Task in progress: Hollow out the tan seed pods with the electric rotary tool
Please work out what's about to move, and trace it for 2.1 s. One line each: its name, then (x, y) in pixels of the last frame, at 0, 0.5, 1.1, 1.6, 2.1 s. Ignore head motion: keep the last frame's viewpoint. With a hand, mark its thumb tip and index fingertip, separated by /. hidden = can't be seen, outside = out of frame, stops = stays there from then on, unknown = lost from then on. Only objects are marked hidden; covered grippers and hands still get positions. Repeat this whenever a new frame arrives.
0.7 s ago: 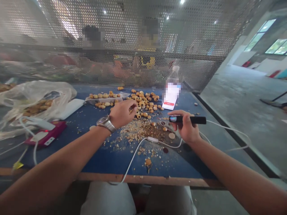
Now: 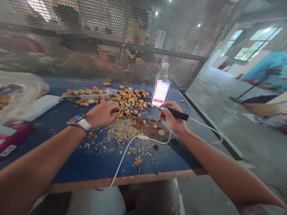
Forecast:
black corded rotary tool: (175, 113) (162, 123) (157, 126) stops
left hand: (117, 114)/(120, 112) (118, 114)/(122, 114) (119, 113)/(123, 114) (122, 115)/(125, 115) (124, 118)/(125, 119)
right hand: (164, 109)/(163, 107) (153, 129)/(152, 121) (149, 133)/(147, 123) (148, 132)/(145, 122) (148, 129)/(145, 122)

